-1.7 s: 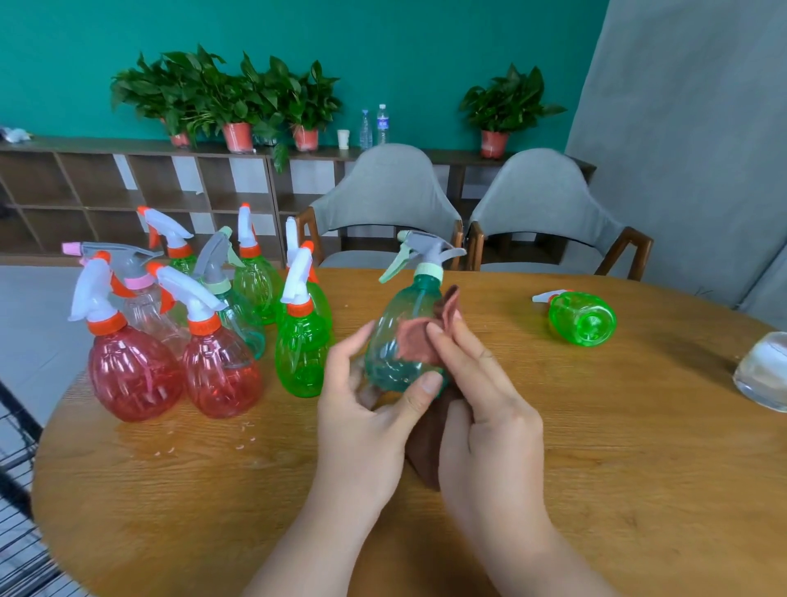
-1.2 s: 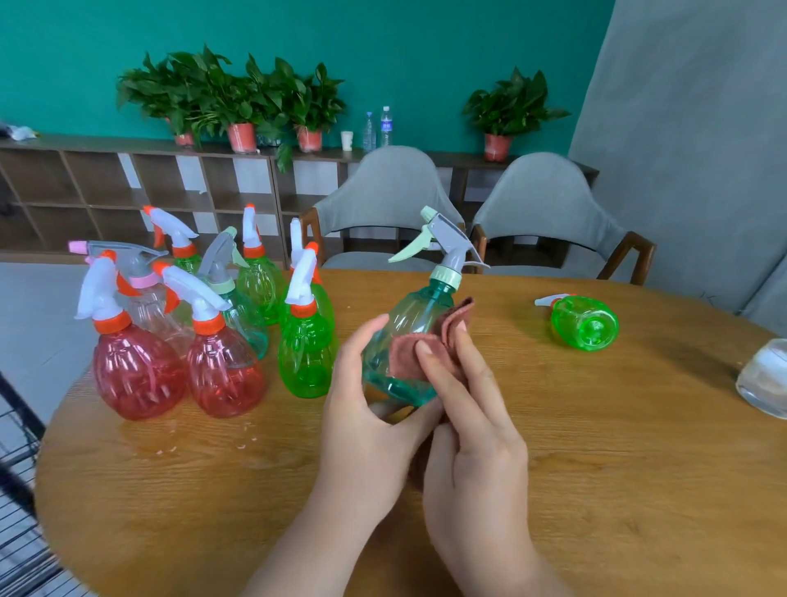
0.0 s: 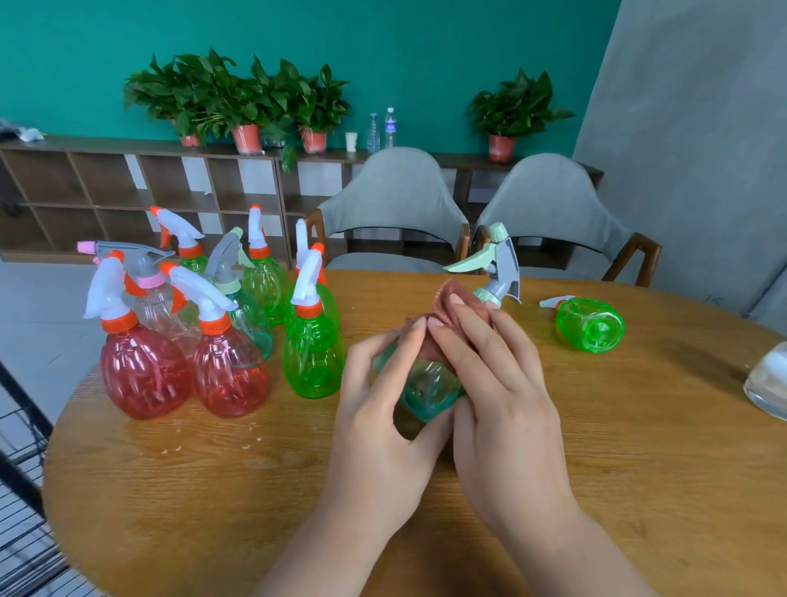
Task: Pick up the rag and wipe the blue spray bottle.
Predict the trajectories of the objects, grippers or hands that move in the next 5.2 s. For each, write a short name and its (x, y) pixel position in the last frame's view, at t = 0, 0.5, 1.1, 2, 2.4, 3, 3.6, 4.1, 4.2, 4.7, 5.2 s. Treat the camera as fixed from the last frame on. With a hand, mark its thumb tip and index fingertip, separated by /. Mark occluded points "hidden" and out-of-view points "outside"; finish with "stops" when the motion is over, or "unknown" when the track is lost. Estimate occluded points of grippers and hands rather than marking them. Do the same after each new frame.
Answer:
blue-green spray bottle: (434, 362) (441, 367) (450, 373) (419, 342) (404, 328) (425, 335) (415, 342) (407, 338) (406, 338) (410, 337) (427, 346)
reddish-brown rag: (444, 330) (445, 336) (449, 339) (424, 339) (402, 351) (434, 325) (427, 353) (407, 359) (404, 364) (424, 343) (442, 318)
left hand: (448, 403)/(416, 322) (458, 412)/(416, 336) (467, 421)/(409, 319) (449, 398)/(373, 307) (438, 385)/(370, 308) (409, 352)/(395, 313) (408, 352)/(416, 333) (374, 343)/(430, 342) (371, 347)/(430, 345) (375, 355)/(425, 350) (403, 350)/(429, 343)
right hand: (475, 377)/(443, 317) (480, 375)/(460, 316) (492, 368)/(470, 316) (470, 373)/(439, 312) (448, 376)/(414, 330) (474, 387)/(451, 305) (466, 393)/(432, 331) (444, 411)/(420, 342) (437, 412)/(413, 348) (446, 387)/(448, 329) (464, 348)/(457, 298)

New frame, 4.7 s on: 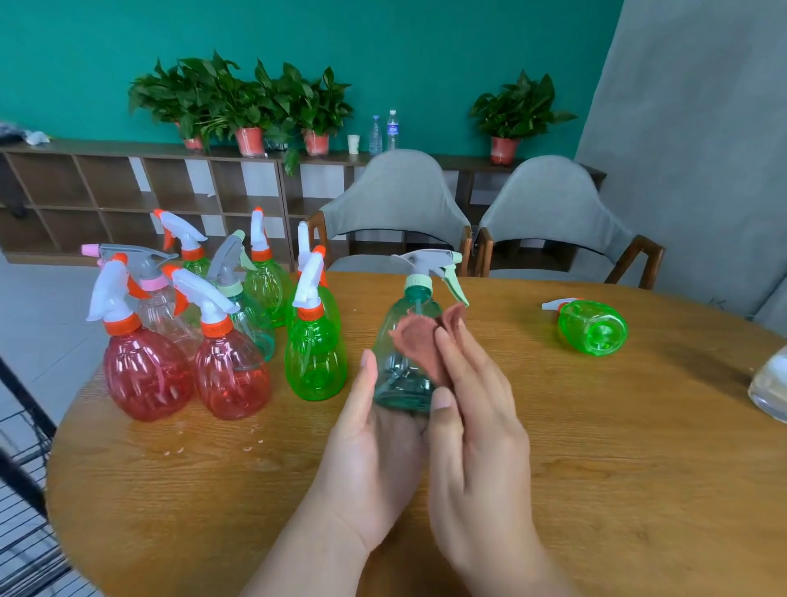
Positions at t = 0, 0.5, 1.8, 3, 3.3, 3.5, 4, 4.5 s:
blue-green spray bottle: (411, 340) (428, 348) (416, 336) (417, 372) (414, 369) (419, 372) (418, 376) (410, 365)
reddish-brown rag: (424, 346) (443, 321) (450, 439) (417, 372) (415, 373) (421, 359) (418, 354) (433, 382)
left hand: (376, 357)/(426, 353) (404, 353)/(430, 345) (374, 333)/(427, 337) (393, 335)/(458, 354) (385, 328)/(450, 351) (396, 330)/(459, 355) (400, 330)/(458, 356) (384, 320)/(447, 347)
right hand: (446, 390)/(449, 332) (465, 351)/(458, 301) (472, 381)/(464, 335) (455, 387)/(440, 356) (449, 395)/(433, 358) (449, 394)/(436, 341) (452, 399)/(430, 334) (470, 395)/(445, 367)

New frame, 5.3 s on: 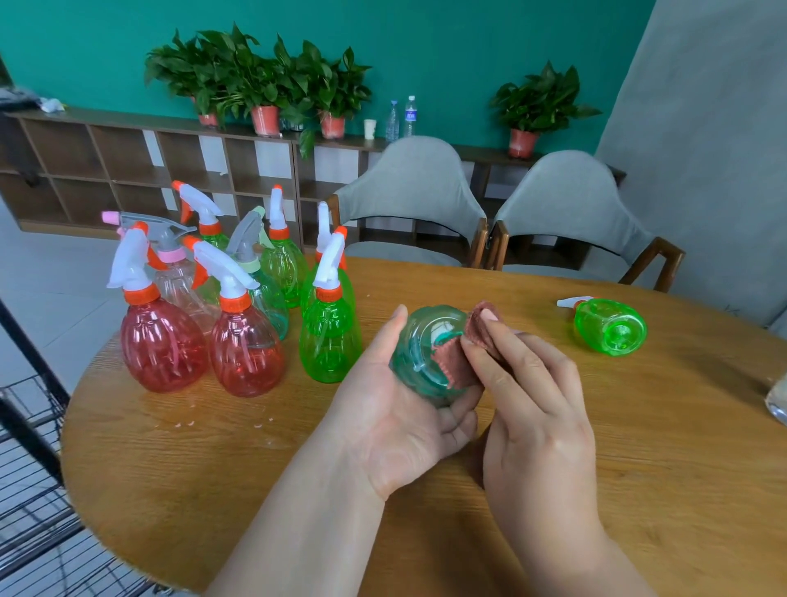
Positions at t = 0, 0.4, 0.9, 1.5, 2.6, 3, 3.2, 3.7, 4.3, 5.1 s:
blue-green spray bottle: (433, 352) (426, 342) (443, 354) (444, 348) (472, 375) (484, 390) (482, 388) (460, 375) (461, 395) (493, 411)
reddish-brown rag: (459, 357) (441, 355) (476, 342) (461, 345) (523, 399) (540, 469) (542, 470) (513, 399) (498, 364) (567, 362)
left hand: (406, 305)/(465, 338) (410, 307)/(472, 354) (410, 312)/(468, 335) (418, 310)/(483, 334) (505, 426)/(481, 336) (493, 435)/(503, 385) (499, 430)/(491, 363) (502, 411)/(441, 323) (496, 439)/(470, 362) (512, 464)/(488, 354)
right hand: (513, 378)/(480, 337) (463, 410)/(427, 369) (510, 385)/(495, 324) (490, 384)/(479, 321) (514, 347)/(494, 326) (519, 345)/(485, 328) (518, 340)/(480, 329) (508, 354)/(513, 307) (475, 360)/(480, 335) (560, 318)/(577, 282)

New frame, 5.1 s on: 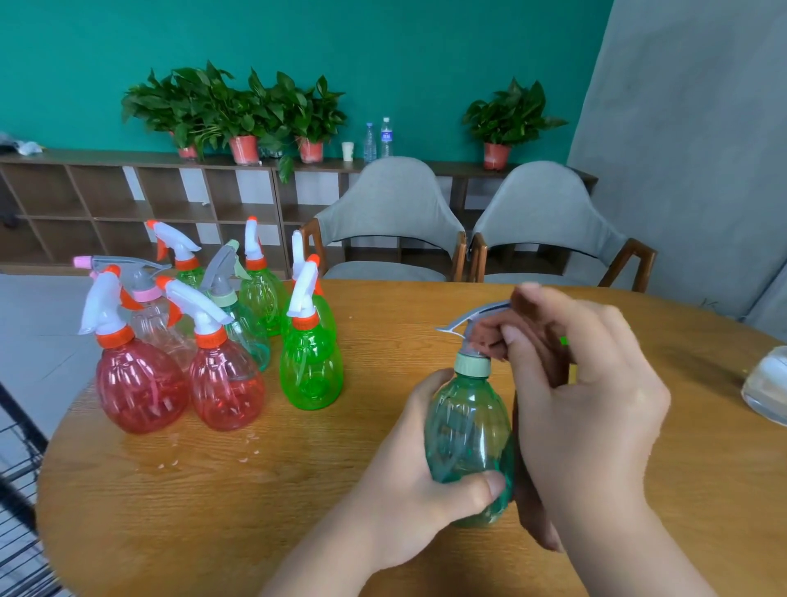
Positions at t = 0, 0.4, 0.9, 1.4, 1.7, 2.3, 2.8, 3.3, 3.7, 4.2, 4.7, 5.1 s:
blue-green spray bottle: (469, 428) (464, 424) (450, 411) (425, 397) (426, 398) (424, 397) (446, 410) (451, 409) (443, 411) (447, 414) (439, 391) (436, 383)
reddish-brown rag: (531, 375) (511, 370) (500, 394) (469, 437) (458, 364) (474, 418) (501, 405) (507, 376) (504, 411) (512, 427) (490, 426) (501, 406)
left hand: (490, 480)/(460, 371) (488, 473)/(454, 367) (473, 472)/(433, 361) (465, 443)/(400, 335) (460, 449)/(404, 337) (463, 448)/(405, 335) (480, 477)/(428, 350) (476, 456)/(459, 390) (464, 452)/(458, 398) (462, 452)/(458, 402) (464, 404)/(420, 369) (419, 382)/(444, 393)
right hand: (522, 332)/(534, 297) (496, 341)/(500, 316) (508, 337)/(504, 310) (479, 348)/(458, 325) (481, 359)/(461, 327) (477, 355)/(461, 324) (513, 343)/(499, 314) (505, 356)/(505, 328) (498, 347)/(497, 325) (508, 339)/(493, 327) (494, 338)/(487, 333) (533, 321)/(533, 306)

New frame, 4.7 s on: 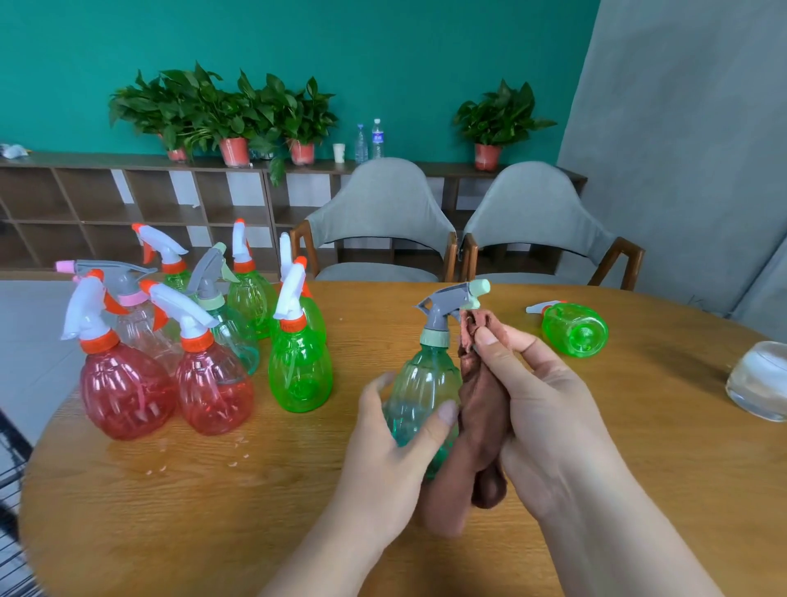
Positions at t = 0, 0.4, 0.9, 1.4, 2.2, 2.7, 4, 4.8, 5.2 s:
blue-green spray bottle: (425, 391) (423, 383) (458, 438) (459, 444) (464, 441) (452, 438) (458, 432) (442, 422) (445, 416)
reddish-brown rag: (476, 425) (486, 405) (468, 353) (455, 348) (469, 315) (472, 332) (478, 329) (439, 324) (486, 358)
left hand: (450, 404)/(408, 370) (406, 382)/(432, 393) (484, 453)/(475, 420) (485, 463)/(480, 421) (477, 468)/(483, 424) (467, 450)/(473, 417) (475, 464)/(468, 414) (470, 448)/(453, 412) (456, 443)/(458, 406)
right hand: (478, 338)/(472, 333) (516, 320)/(517, 306) (463, 359)/(461, 322) (464, 354)/(460, 329) (483, 330)/(482, 296) (479, 352)/(472, 296) (486, 334)/(477, 296) (459, 349)/(448, 327) (481, 335)/(473, 301)

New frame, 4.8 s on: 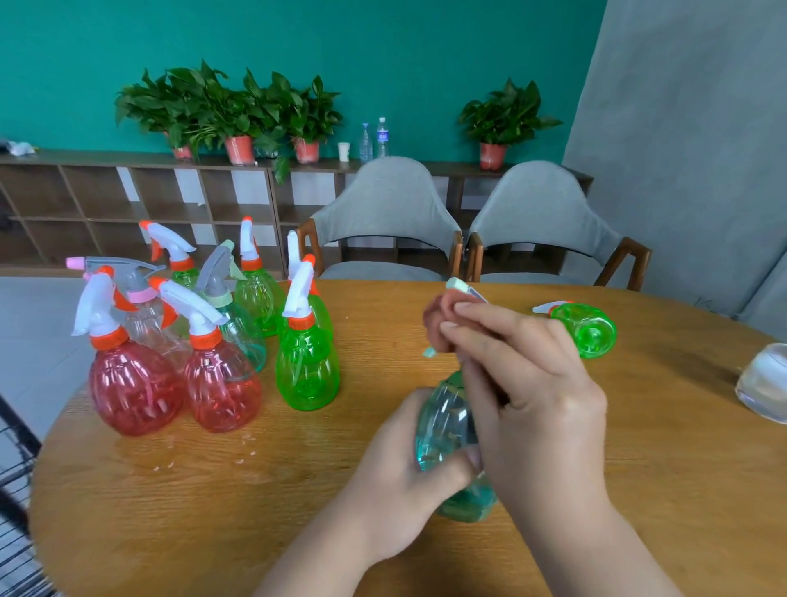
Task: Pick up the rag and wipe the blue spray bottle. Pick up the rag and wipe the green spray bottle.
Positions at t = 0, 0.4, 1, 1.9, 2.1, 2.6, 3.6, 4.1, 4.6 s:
blue-green spray bottle: (451, 421) (455, 416) (431, 378) (382, 355) (390, 359) (374, 330) stops
reddish-brown rag: (450, 322) (497, 358) (486, 437) (449, 439) (458, 423) (513, 373) (713, 401) (710, 380) (693, 372)
green spray bottle with orange trigger: (583, 330) (583, 330) (583, 330) (583, 330) (583, 330) (583, 330) (583, 330) (586, 322) (586, 311)
left hand: (481, 448)/(462, 412) (467, 443)/(468, 405) (434, 397)/(434, 371) (412, 382)/(382, 352) (413, 391)/(372, 350) (389, 356)/(331, 327) (611, 342)/(557, 324) (622, 313)/(552, 326) (608, 305)/(582, 327)
right hand: (470, 348)/(460, 326) (492, 334)/(485, 300) (476, 363)/(457, 339) (456, 367)/(442, 347) (470, 348)/(457, 329) (531, 310)/(528, 288) (761, 360)/(778, 326) (743, 357)/(768, 316) (725, 352)/(747, 312)

